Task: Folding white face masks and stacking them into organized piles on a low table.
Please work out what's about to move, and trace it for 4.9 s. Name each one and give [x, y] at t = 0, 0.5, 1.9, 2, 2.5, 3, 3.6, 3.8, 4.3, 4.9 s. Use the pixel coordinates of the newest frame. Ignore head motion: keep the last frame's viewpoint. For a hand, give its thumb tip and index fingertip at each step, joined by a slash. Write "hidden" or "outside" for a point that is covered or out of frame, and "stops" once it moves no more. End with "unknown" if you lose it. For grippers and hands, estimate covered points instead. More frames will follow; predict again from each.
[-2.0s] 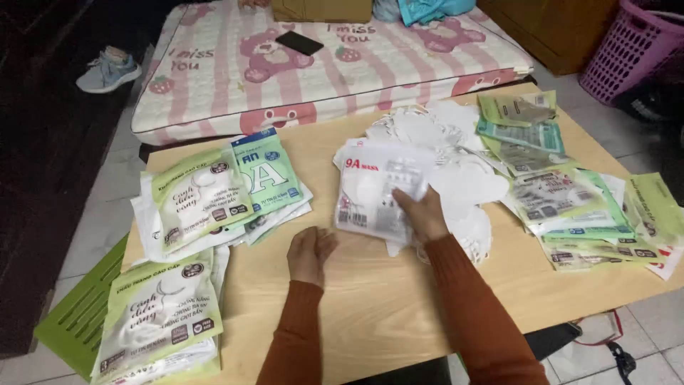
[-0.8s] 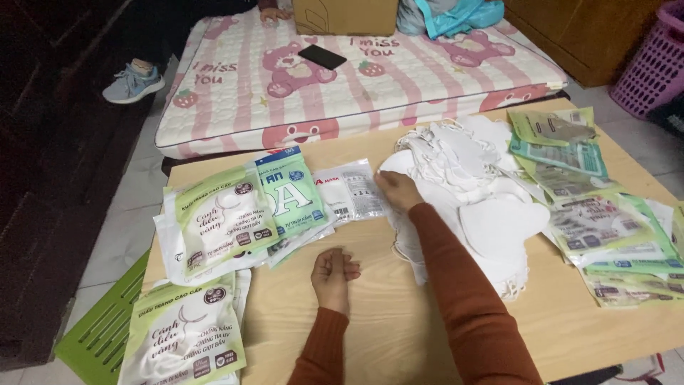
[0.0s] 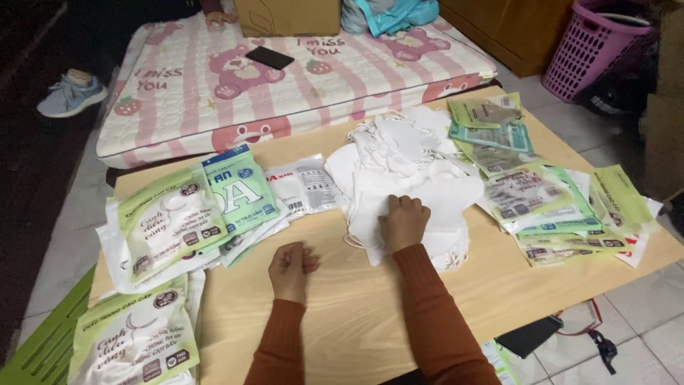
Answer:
white face mask: [379, 216] [331, 263] [327, 268] [327, 268] [327, 268] hidden hidden hidden hidden hidden
white face mask: hidden hidden hidden [380, 206] [376, 209] [317, 262] [327, 261] [327, 261] hidden hidden
white face mask: hidden hidden hidden hidden hidden hidden [376, 206] [377, 206] [328, 246] [325, 267]
left hand: [298, 246]/[302, 245] [309, 253]/[309, 244] [307, 256]/[286, 234] [307, 258]/[306, 244] [305, 257]/[307, 247] [299, 251]/[300, 246] [301, 256]/[302, 244] [304, 258]/[304, 245] [281, 244]/[301, 243] [306, 256]/[296, 240]
right hand: [383, 218]/[391, 199] [331, 247]/[333, 230] [385, 232]/[380, 215] [386, 229]/[379, 219] [387, 224]/[380, 215] [335, 265]/[327, 261] [384, 224]/[383, 213] [386, 215]/[398, 192] [355, 231]/[356, 220] [396, 207]/[403, 192]

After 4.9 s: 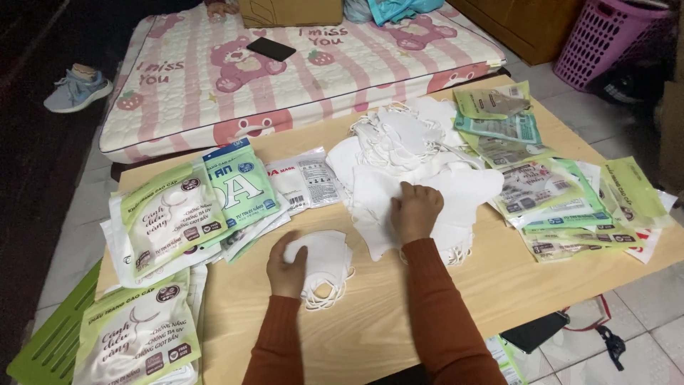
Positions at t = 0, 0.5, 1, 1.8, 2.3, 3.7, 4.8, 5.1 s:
white face mask: [382, 203] [351, 215] [328, 248] [313, 248] [313, 248] hidden hidden hidden
white face mask: hidden hidden hidden hidden hidden [458, 192] [455, 150] [460, 186]
left hand: [304, 248]/[294, 233] [299, 248]/[300, 242] [291, 243]/[298, 238] [288, 244]/[274, 231] [285, 246]/[283, 238] [312, 255]/[313, 245] [311, 254]/[309, 241] [311, 252]/[308, 240]
right hand: [395, 200]/[403, 185] [381, 203]/[380, 197] [356, 226]/[353, 223] [356, 228]/[359, 215] [366, 236]/[367, 230] [350, 222]/[352, 202] [477, 173]/[473, 137] [454, 236]/[437, 208]

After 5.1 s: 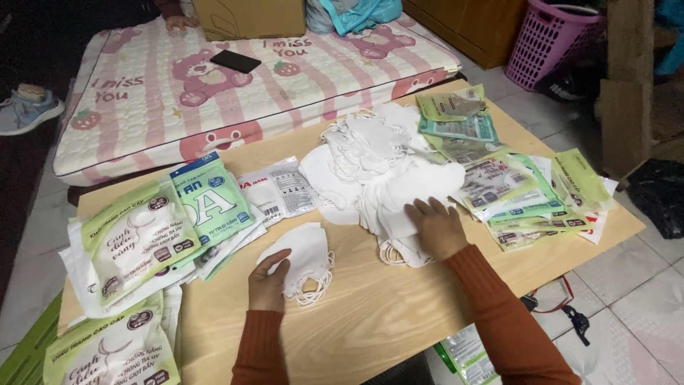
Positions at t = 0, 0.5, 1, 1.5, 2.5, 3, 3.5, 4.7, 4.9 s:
bunch of white face masks: [411, 230] [434, 227] [463, 257] stops
white face mask: hidden hidden hidden hidden [365, 187] [321, 241] [322, 266] [314, 259] [314, 259]
white face mask: hidden hidden hidden hidden hidden hidden [367, 191] [349, 197] [344, 206]
left hand: [287, 263]/[283, 250] [284, 262]/[281, 250] [282, 262]/[280, 250] [282, 263]/[285, 252] [292, 265]/[295, 253] [270, 250]/[294, 247] [311, 254]/[303, 252] [288, 260]/[287, 253] [287, 262]/[285, 252]
right hand: [425, 234]/[407, 208] [354, 244]/[349, 236] [358, 214]/[350, 201] [371, 172]/[363, 150] [376, 182]/[386, 164] [335, 217]/[338, 209] [365, 217]/[372, 201] [377, 201]/[383, 187] [362, 208]/[377, 199]

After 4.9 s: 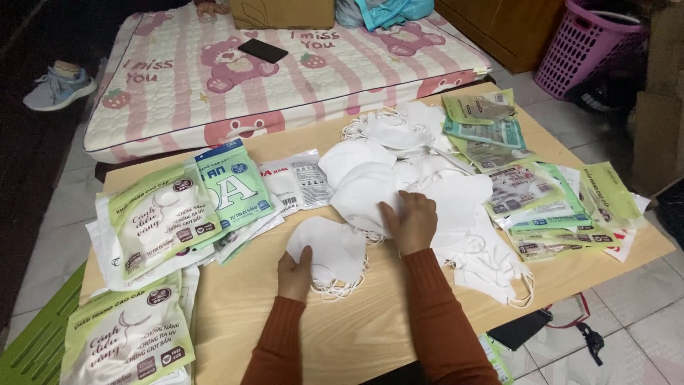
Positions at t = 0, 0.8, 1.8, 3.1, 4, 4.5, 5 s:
white face mask: [366, 201] [360, 193] [334, 256] hidden hidden hidden hidden
white face mask: hidden hidden [369, 192] [318, 247] [323, 257] hidden hidden
white face mask: hidden hidden hidden [373, 198] [355, 214] [325, 257] [327, 259]
left hand: [306, 252]/[303, 242] [305, 242]/[309, 235] [306, 248]/[306, 235] [294, 244]/[299, 234] [296, 244]/[298, 234] [306, 251]/[266, 229] [302, 252]/[305, 241]
right hand: [384, 204]/[399, 196] [385, 205]/[386, 205] [385, 209]/[383, 203] [328, 260]/[326, 248] [373, 221]/[370, 218] [370, 228]/[376, 208] [381, 213]/[380, 208]

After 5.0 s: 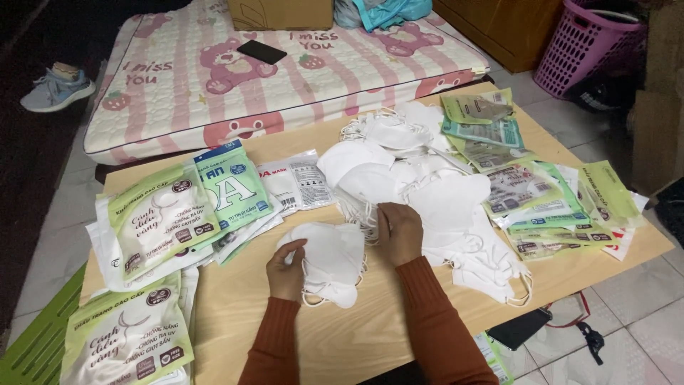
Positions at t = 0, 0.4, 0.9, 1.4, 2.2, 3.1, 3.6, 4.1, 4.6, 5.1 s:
white face mask: [369, 192] [370, 194] [355, 207] [328, 252] [328, 254] [326, 254] [329, 257] [329, 257] hidden hidden
white face mask: hidden hidden hidden hidden hidden [370, 192] [369, 193] [370, 197] [315, 248] [328, 253]
left hand: [301, 251]/[304, 240] [302, 251]/[304, 240] [296, 240]/[306, 240] [301, 249]/[305, 244] [303, 249]/[305, 243] [296, 243]/[289, 231] [309, 252]/[311, 240] [307, 255]/[312, 245] [304, 249]/[294, 242] [309, 247]/[295, 227]
right hand: [379, 212]/[378, 207] [377, 222]/[380, 220] [359, 228]/[360, 229] [348, 231]/[353, 216] [344, 241]/[348, 229] [345, 233]/[352, 230] [392, 216]/[393, 198] [393, 215]/[398, 196] [353, 249]/[347, 237] [393, 222]/[390, 214]

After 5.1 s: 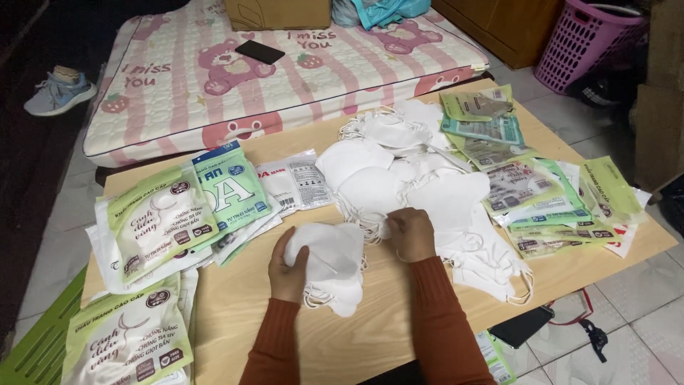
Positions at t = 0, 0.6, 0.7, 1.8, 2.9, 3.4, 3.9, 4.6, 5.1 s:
white face mask: [371, 195] [316, 246] [316, 240] [323, 253] hidden hidden hidden hidden hidden
white face mask: hidden hidden hidden [368, 196] [316, 244] [325, 255] [327, 266] stops
white face mask: hidden hidden hidden hidden [370, 199] [369, 197] [369, 198] [344, 210] [337, 227]
left hand: [306, 247]/[293, 227] [290, 244]/[290, 237] [291, 245]/[293, 237] [307, 247]/[303, 239] [289, 243]/[292, 236] [303, 252]/[293, 230] [299, 248]/[298, 236] [307, 252]/[302, 237] [306, 252]/[303, 237]
right hand: [392, 221]/[389, 213] [339, 265]/[339, 259] [345, 246]/[344, 237] [349, 228]/[349, 222] [335, 258]/[328, 253] [384, 227]/[385, 213] [398, 211]/[398, 208] [365, 221]/[366, 223] [353, 241]/[350, 216]

